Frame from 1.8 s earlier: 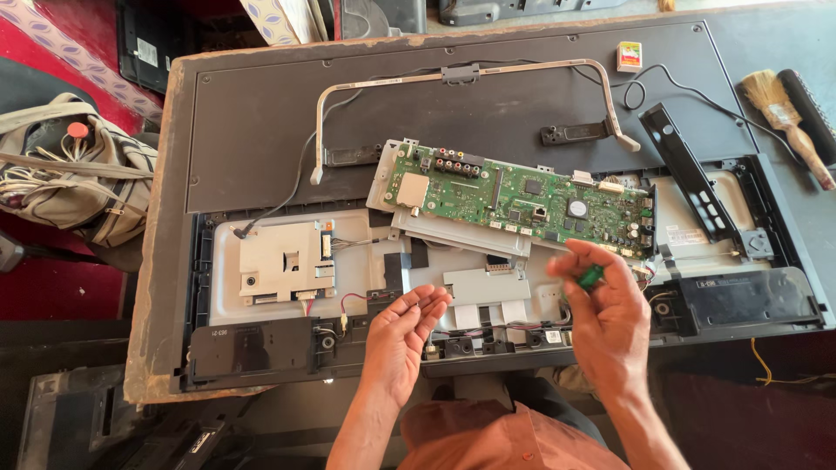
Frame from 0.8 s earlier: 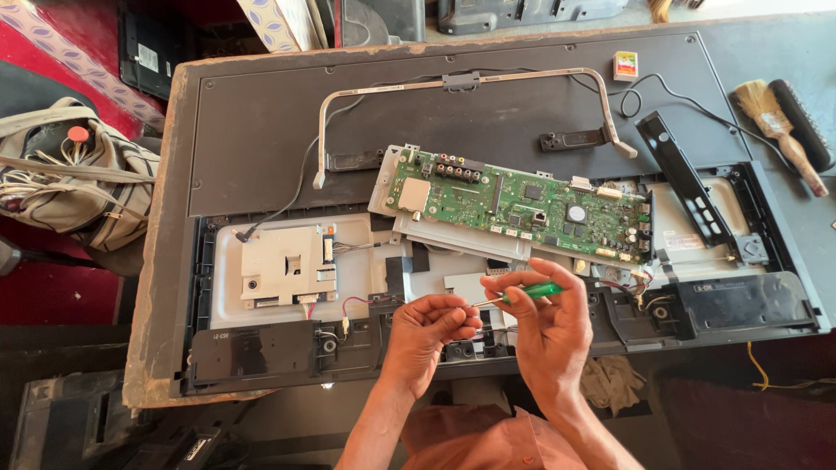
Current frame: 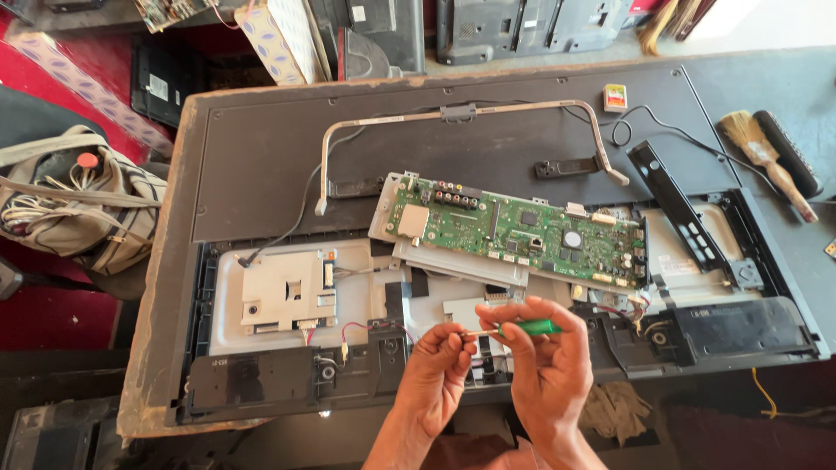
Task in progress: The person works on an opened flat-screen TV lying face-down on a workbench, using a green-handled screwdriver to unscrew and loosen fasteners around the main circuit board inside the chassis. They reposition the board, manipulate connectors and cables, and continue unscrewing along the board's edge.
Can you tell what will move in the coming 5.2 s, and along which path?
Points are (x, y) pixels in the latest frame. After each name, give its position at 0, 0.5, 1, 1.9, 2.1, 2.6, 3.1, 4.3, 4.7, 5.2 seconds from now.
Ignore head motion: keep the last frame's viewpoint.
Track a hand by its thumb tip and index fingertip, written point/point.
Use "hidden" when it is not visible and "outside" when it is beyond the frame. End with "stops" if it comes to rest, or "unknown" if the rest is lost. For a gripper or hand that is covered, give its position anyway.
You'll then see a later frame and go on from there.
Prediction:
green-handled screwdriver: (520, 329) (532, 332) (536, 327) (494, 360) (490, 360) (478, 362) (500, 350) (553, 326) (551, 341) (577, 316)
left hand: (453, 336)/(457, 329) (464, 337)/(467, 332) (468, 333)/(475, 322) (469, 330)/(482, 305) (468, 328)/(481, 300) (465, 346)/(478, 314) (473, 318)/(487, 295) (492, 302)/(508, 282) (473, 300)/(489, 280) (479, 316)/(479, 316)
right hand: (511, 328)/(531, 302) (524, 328)/(542, 308) (526, 324)/(542, 305) (476, 356)/(478, 337) (477, 357)/(473, 342) (474, 367)/(470, 349) (480, 340)/(484, 327) (531, 320)/(516, 300) (524, 326)/(515, 314) (538, 311)/(538, 317)

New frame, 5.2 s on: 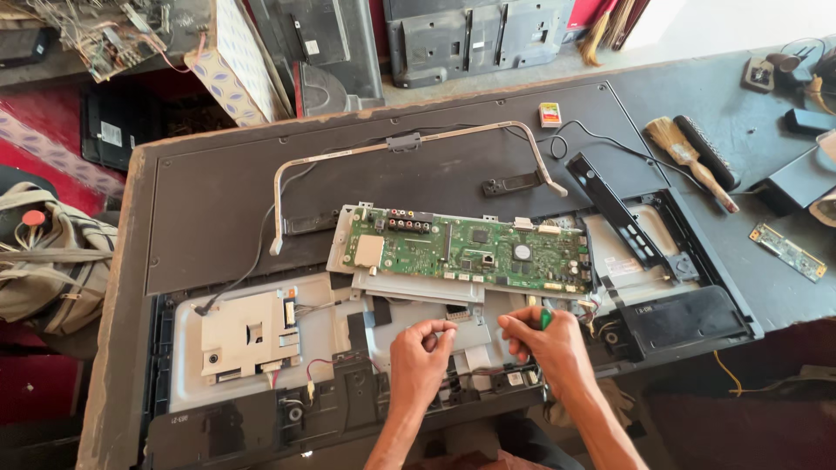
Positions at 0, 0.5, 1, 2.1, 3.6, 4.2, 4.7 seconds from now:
green-handled screwdriver: (543, 321) (520, 331) (504, 336) (477, 347) (478, 322) (467, 323) (465, 324)
left hand: (450, 333)/(450, 332) (470, 346)/(467, 337) (423, 353)/(418, 340) (438, 347)/(441, 349) (425, 333)/(429, 324) stops
right hand: (506, 321)/(507, 327) (482, 328)/(483, 336) (465, 340)/(464, 336) (446, 348)/(443, 343) (484, 318)/(497, 302) (471, 318)/(485, 306) (468, 322)/(481, 309)

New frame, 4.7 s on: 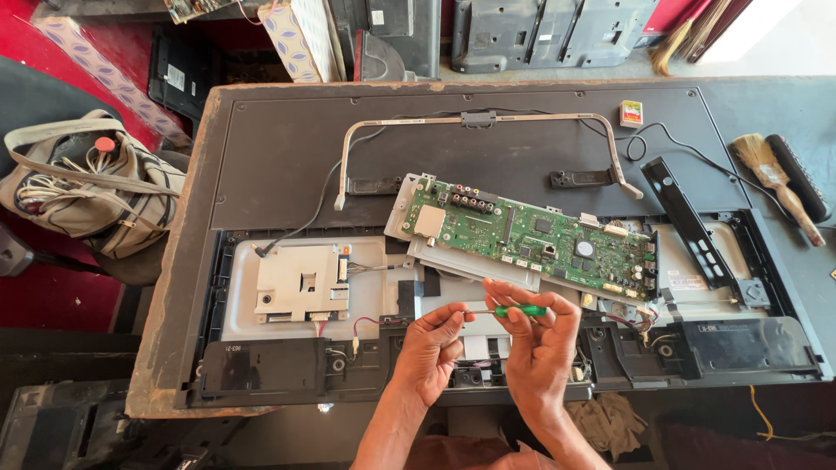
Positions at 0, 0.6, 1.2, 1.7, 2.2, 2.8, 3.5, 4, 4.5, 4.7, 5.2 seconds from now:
green-handled screwdriver: (511, 311) (507, 313) (507, 312) (507, 311) (508, 309) (517, 313) (488, 325) (484, 312) (470, 317) (475, 315) (503, 308)
left hand: (458, 316)/(463, 309) (457, 312)/(464, 306) (458, 314)/(465, 305) (460, 313)/(467, 307) (460, 313)/(468, 307) (464, 319)/(465, 300) (471, 327)/(462, 298) (456, 327)/(435, 289) (457, 334)/(441, 290) stops
right hand: (514, 309)/(530, 299) (511, 312)/(526, 304) (509, 311)/(526, 304) (510, 310)/(526, 303) (508, 307)/(524, 299) (496, 306)/(491, 296) (479, 328)/(475, 320) (479, 318)/(478, 311) (473, 324)/(474, 317) (473, 321)/(470, 312) (500, 313)/(501, 284)

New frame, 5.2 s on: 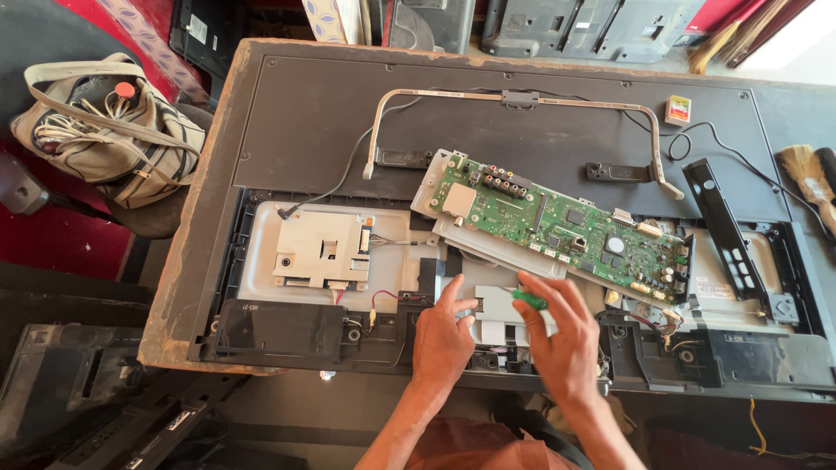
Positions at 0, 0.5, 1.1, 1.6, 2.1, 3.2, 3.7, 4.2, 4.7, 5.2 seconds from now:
green-handled screwdriver: (522, 298) (509, 309) (506, 308) (503, 308) stops
right hand: (518, 303)/(523, 274) (511, 313)/(520, 284) (507, 313)/(515, 284) (505, 314)/(512, 284) (504, 315)/(511, 285) (506, 315)/(512, 284) (505, 316)/(510, 284) stops

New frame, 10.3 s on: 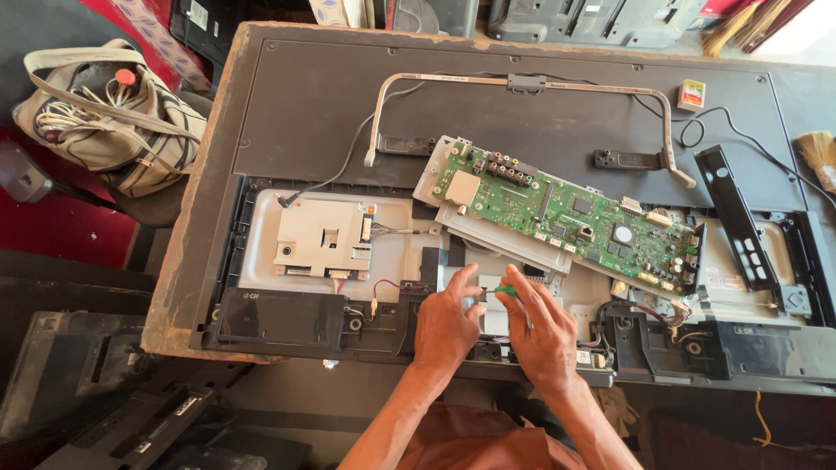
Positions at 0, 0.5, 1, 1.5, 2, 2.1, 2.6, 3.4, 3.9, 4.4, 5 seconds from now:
right hand: (504, 296)/(510, 266) (499, 295)/(508, 272) (504, 296)/(506, 267) (495, 295)/(506, 275) (496, 297)/(500, 272) (499, 295)/(503, 269) (494, 289)/(498, 264) (497, 279)/(503, 251) (488, 294)/(478, 271) stops

